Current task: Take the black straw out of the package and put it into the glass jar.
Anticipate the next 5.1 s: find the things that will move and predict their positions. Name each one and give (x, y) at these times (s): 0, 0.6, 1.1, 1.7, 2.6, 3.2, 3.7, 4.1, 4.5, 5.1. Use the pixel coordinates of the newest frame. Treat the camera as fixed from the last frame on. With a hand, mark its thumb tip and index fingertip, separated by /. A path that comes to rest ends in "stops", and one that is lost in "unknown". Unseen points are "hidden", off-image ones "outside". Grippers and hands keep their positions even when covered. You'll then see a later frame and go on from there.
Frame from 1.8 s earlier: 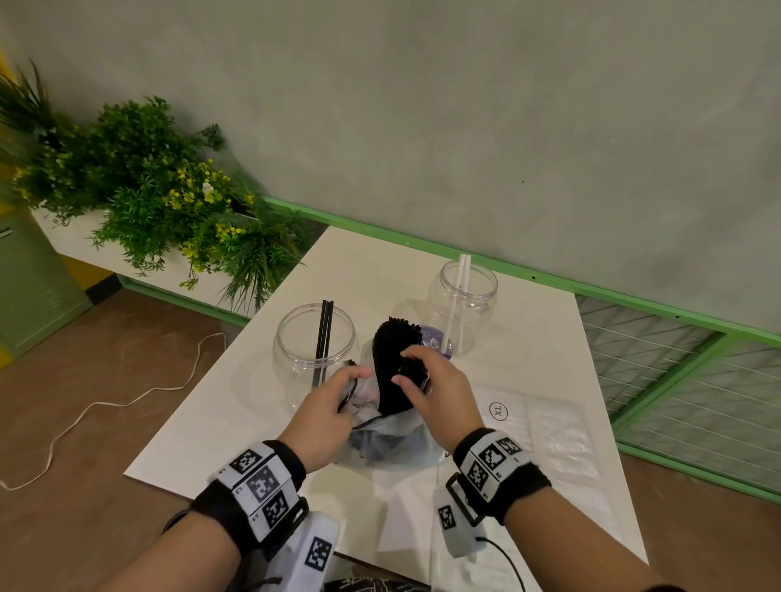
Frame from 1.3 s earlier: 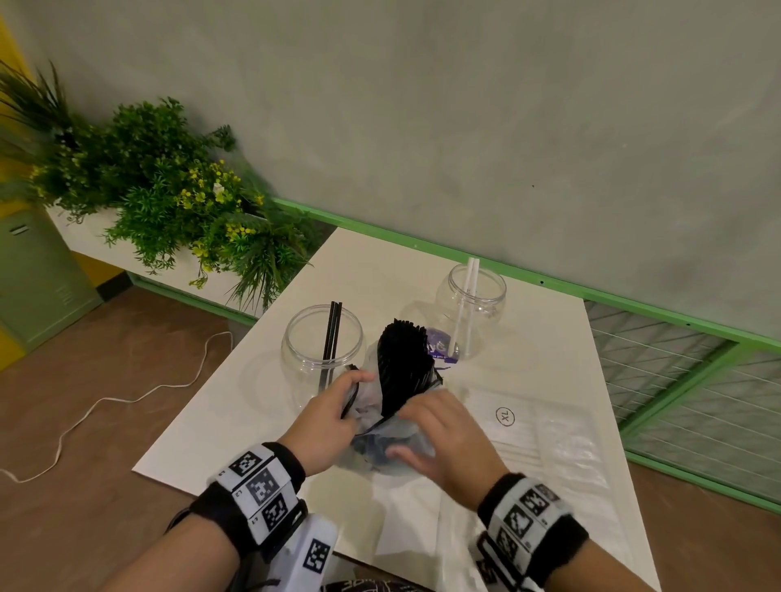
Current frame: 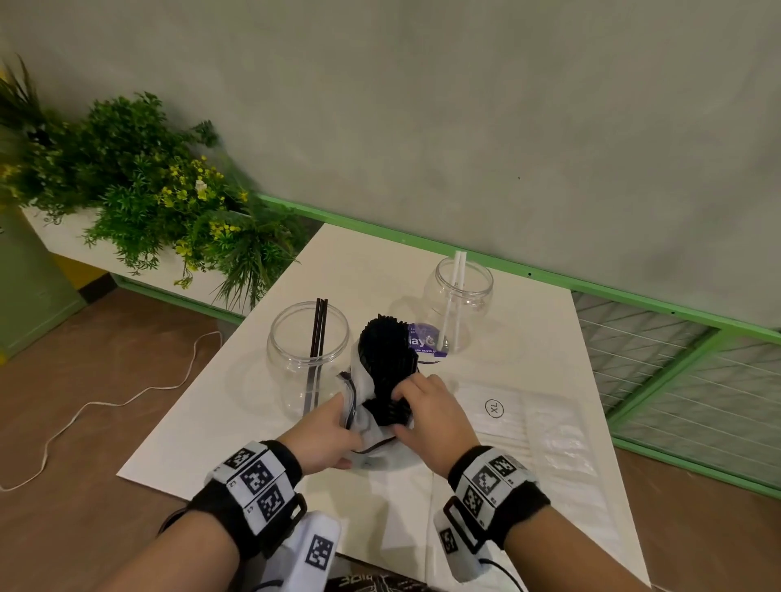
plastic package of black straws: (383, 397) (389, 401) (401, 402) (401, 403) (391, 396) (396, 412) (393, 402) (399, 413) (398, 415) (400, 406)
left hand: (361, 438)/(362, 417) (377, 417)/(372, 410) (378, 423)/(375, 417) (375, 427)/(373, 418) (369, 423)/(373, 414) (347, 435)/(369, 409) (363, 439)/(377, 416) (372, 433)/(377, 416) (361, 450)/(375, 425) (357, 433)/(371, 415)
right hand: (395, 424)/(392, 397) (409, 380)/(411, 366) (443, 338)/(434, 335) (443, 352)/(442, 334) (383, 431)/(385, 401) (421, 383)/(432, 347) (383, 434)/(377, 409) (434, 384)/(437, 362) (398, 431)/(452, 372) (412, 422)/(432, 379)

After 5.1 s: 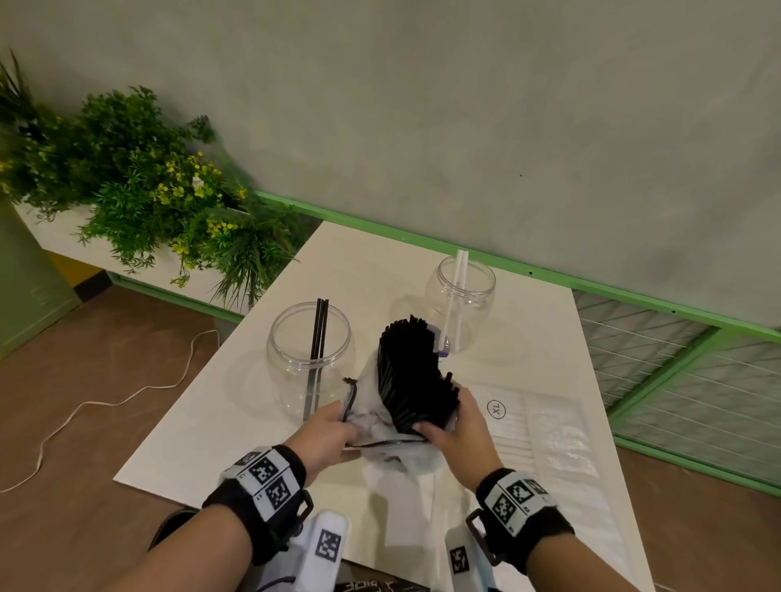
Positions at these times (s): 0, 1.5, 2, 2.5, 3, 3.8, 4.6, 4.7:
plastic package of black straws: (403, 409) (405, 420) (402, 414) (389, 409) (407, 413) (308, 465) (192, 398) (196, 397)
left hand: (359, 436)/(373, 418) (395, 425)/(399, 416) (397, 417)/(393, 421) (377, 442)/(361, 401) (377, 446)/(387, 437) (283, 463)/(278, 428) (172, 389)/(182, 374) (175, 393)/(183, 372)
right hand: (415, 425)/(435, 381) (390, 434)/(430, 368) (408, 433)/(423, 426) (403, 456)/(411, 448) (400, 438)/(451, 373) (301, 475)/(315, 416) (170, 411)/(211, 367) (173, 407)/(213, 366)

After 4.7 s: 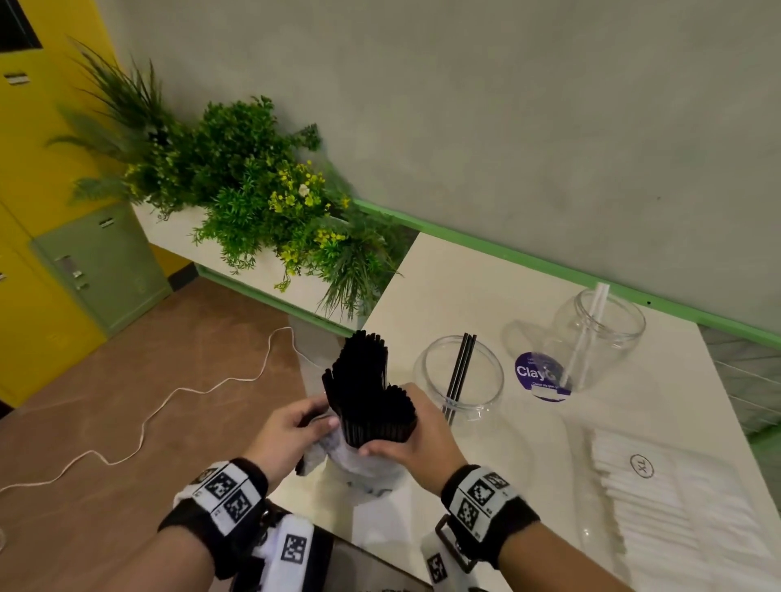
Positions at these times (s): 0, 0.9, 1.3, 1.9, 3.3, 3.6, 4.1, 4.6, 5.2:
plastic package of black straws: (364, 435) (378, 429) (377, 428) stops
bunch of black straws: hidden (420, 380) (423, 376) (427, 369) (514, 335) (472, 373) (467, 377) (458, 379) (448, 374)
left hand: (337, 425)/(343, 403) (346, 426)/(344, 387) (342, 419)/(339, 384) (344, 416)/(341, 380) (335, 416)/(338, 383) (335, 417)/(340, 390) stops
right hand: (355, 450)/(382, 405) (407, 361)/(416, 361) (409, 345)/(421, 352) (410, 325)/(418, 346) (515, 286)/(529, 278) (468, 338)/(478, 330) (475, 336)/(498, 318) (475, 341)/(485, 304) (458, 329)/(452, 310)

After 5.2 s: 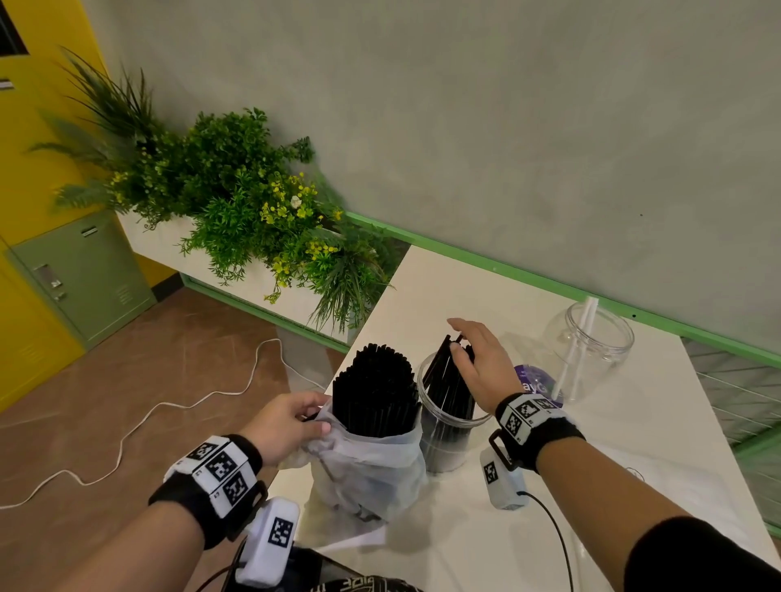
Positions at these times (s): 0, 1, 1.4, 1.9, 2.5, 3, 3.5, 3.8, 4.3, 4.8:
plastic package of black straws: (372, 439) (371, 440) (371, 442) (370, 451) (360, 450) (366, 442) (374, 439) (381, 437) (374, 434) (384, 435)
bunch of black straws: hidden hidden hidden hidden hidden hidden (415, 408) (429, 384) (410, 417) (429, 371)
left hand: (326, 431)/(332, 408) (331, 431)/(336, 415) (326, 433)/(337, 415) (326, 438)/(337, 429) (312, 451)/(329, 437) (330, 428)/(338, 415) (334, 430)/(344, 411) (338, 426)/(346, 406) stops
right hand: (454, 343)/(448, 324) (479, 329)/(477, 316) (480, 333)/(479, 321) (388, 483)/(400, 435) (380, 492)/(392, 430) (366, 447)/(387, 389) (380, 415)/(401, 410) (400, 375)/(411, 383) (371, 427)/(403, 396) (407, 351)/(426, 336)

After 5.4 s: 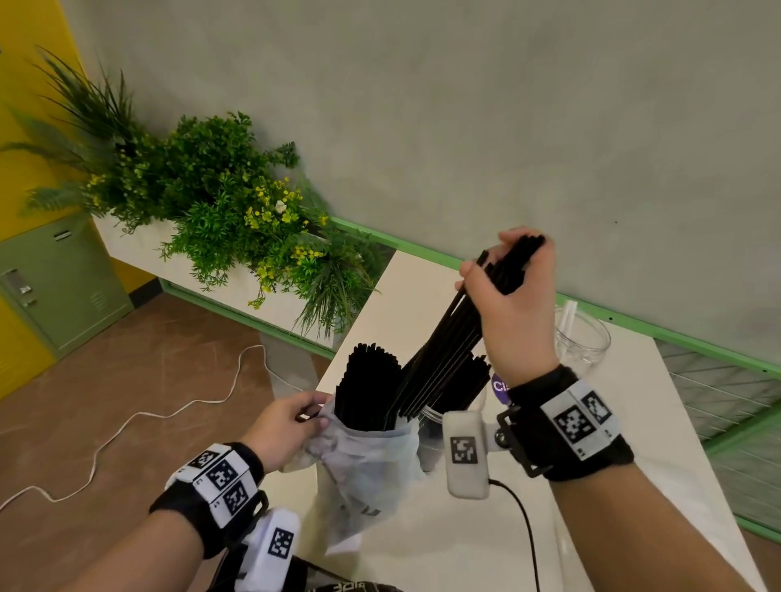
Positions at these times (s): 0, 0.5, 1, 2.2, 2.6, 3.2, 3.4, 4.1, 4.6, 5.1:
bunch of black straws: (464, 327) (521, 311) (470, 364) (448, 389) (445, 387) stops
left hand: (322, 425)/(335, 404) (322, 428)/(336, 406) (323, 431)/(333, 409) (324, 437)/(338, 419) stops
right hand: (468, 262)/(500, 239) (556, 243)/(592, 226) (486, 314)/(509, 305) (465, 343)/(455, 334) (477, 391)/(474, 362) (431, 349)/(436, 341) (440, 337)/(444, 331) (444, 337)/(441, 340) (465, 359)/(464, 335) (429, 373)/(435, 328)

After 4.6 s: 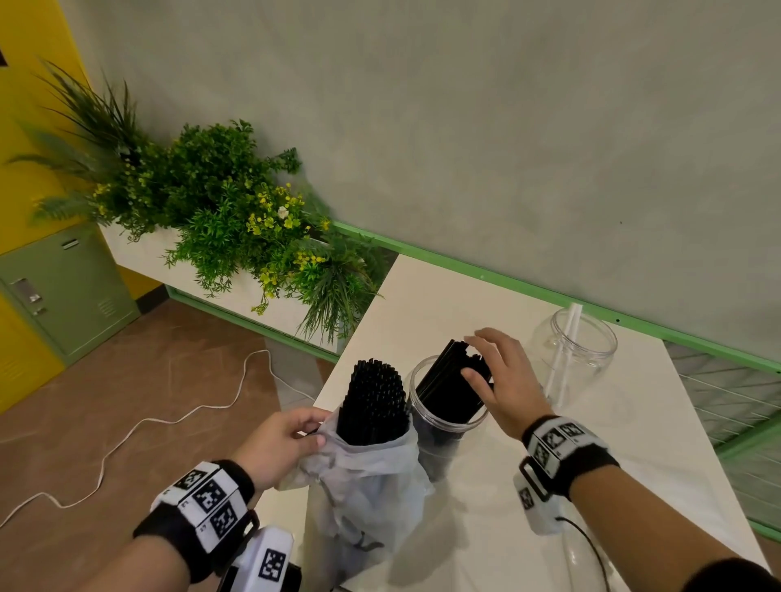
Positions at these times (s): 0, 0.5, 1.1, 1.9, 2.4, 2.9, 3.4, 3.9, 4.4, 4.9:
plastic package of black straws: (369, 461) (368, 460) (369, 461) (353, 462) (350, 444) (348, 442) (349, 445) (349, 450) (345, 449) (353, 449)
bunch of black straws: hidden hidden hidden hidden hidden hidden hidden (367, 425) (384, 416) (389, 400)
left hand: (322, 445)/(338, 426) (322, 445)/(338, 426) (320, 448)/(336, 429) (320, 458)/(334, 443) (308, 443)/(321, 427) (306, 431)/(324, 410) (335, 448)/(318, 449) (319, 445)/(297, 465) (325, 448)/(312, 458) (329, 447)/(313, 456)
right hand: (467, 366)/(467, 340) (431, 380)/(437, 333) (442, 339)/(448, 324) (363, 475)/(379, 447) (386, 472)/(390, 450) (381, 465)/(382, 446) (352, 460)/(384, 395) (338, 460)/(362, 407) (354, 424)/(376, 420) (353, 403)/(375, 398)

